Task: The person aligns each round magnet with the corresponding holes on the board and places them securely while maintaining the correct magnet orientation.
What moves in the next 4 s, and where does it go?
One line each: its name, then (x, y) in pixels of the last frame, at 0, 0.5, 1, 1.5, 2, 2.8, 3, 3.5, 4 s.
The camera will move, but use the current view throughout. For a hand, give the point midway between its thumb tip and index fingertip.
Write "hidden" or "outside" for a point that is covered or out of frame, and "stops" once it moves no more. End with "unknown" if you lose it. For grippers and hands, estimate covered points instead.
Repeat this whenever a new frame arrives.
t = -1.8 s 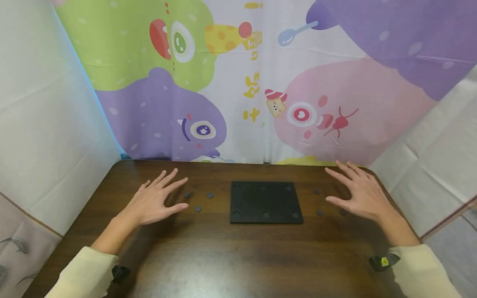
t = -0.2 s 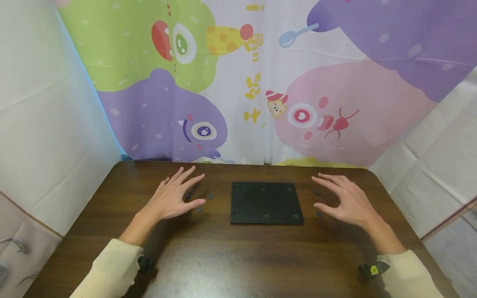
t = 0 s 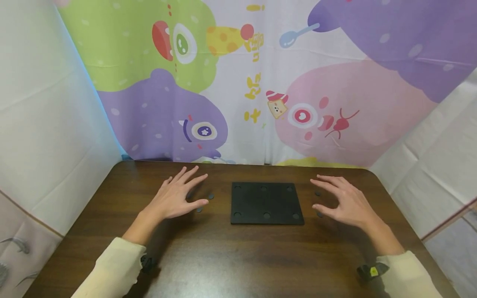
left hand: (206, 185) (212, 186) (218, 189) (224, 192) (230, 195) (239, 200) stops
right hand: (307, 192) (304, 194) (304, 199) (305, 201) (307, 206) (307, 207) stops

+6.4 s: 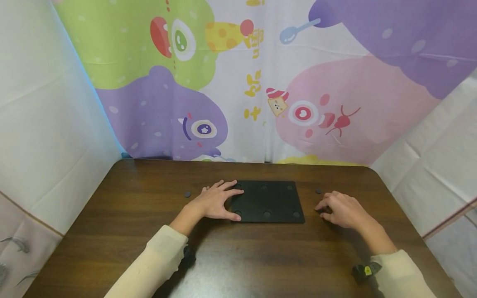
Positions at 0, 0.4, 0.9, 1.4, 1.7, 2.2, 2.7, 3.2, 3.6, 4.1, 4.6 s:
small round dark gray magnet: (320, 213) (321, 213) (320, 212) (320, 210) (319, 209) (316, 206) (310, 204) (305, 205) (301, 205) (297, 205) (296, 207)
right hand: (312, 211) (313, 211) (313, 211) (313, 209) (313, 208) (309, 206) (304, 203) (299, 204) (296, 203) (292, 204) (291, 206)

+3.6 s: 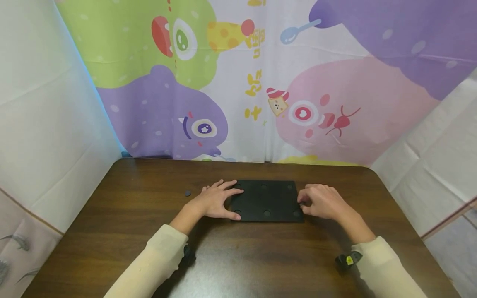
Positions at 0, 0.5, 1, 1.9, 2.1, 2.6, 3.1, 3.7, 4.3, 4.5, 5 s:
small round dark gray magnet: (300, 204) (297, 205) (295, 207) (295, 212) stops
right hand: (295, 203) (292, 203) (291, 206) (289, 210) (289, 211) (290, 212) (290, 212) (290, 212) (290, 205) (291, 203) (293, 201)

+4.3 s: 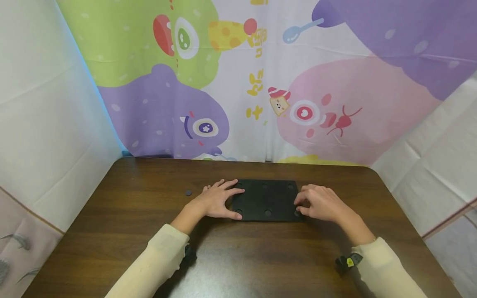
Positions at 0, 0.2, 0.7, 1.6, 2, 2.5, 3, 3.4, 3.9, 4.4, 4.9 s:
right hand: (291, 205) (292, 203) (294, 201) (302, 195) (305, 193) (307, 191) stops

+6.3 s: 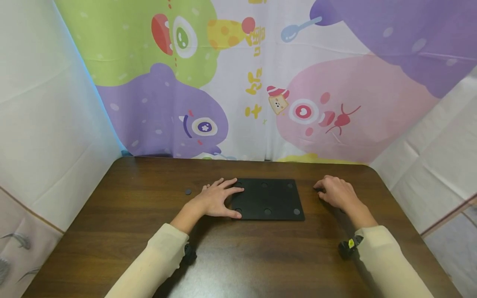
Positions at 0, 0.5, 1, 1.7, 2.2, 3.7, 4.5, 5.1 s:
small round dark gray magnet: (317, 190) (318, 190) (317, 190) (317, 191) (317, 188) (308, 187) (303, 185) (299, 184)
right hand: (311, 189) (311, 190) (311, 189) (311, 189) (311, 187) (302, 185) (297, 184) (294, 184)

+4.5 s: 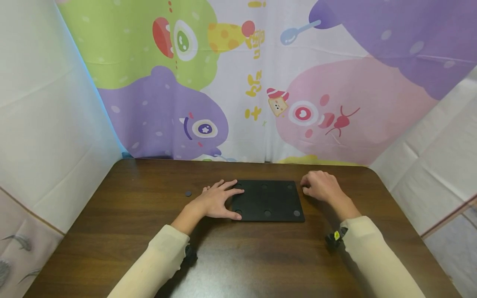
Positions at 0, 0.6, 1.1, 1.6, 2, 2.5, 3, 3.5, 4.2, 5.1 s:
small round dark gray magnet: (303, 186) (299, 185) (296, 184) (291, 183) stops
right hand: (297, 185) (294, 185) (290, 183) (285, 183) stops

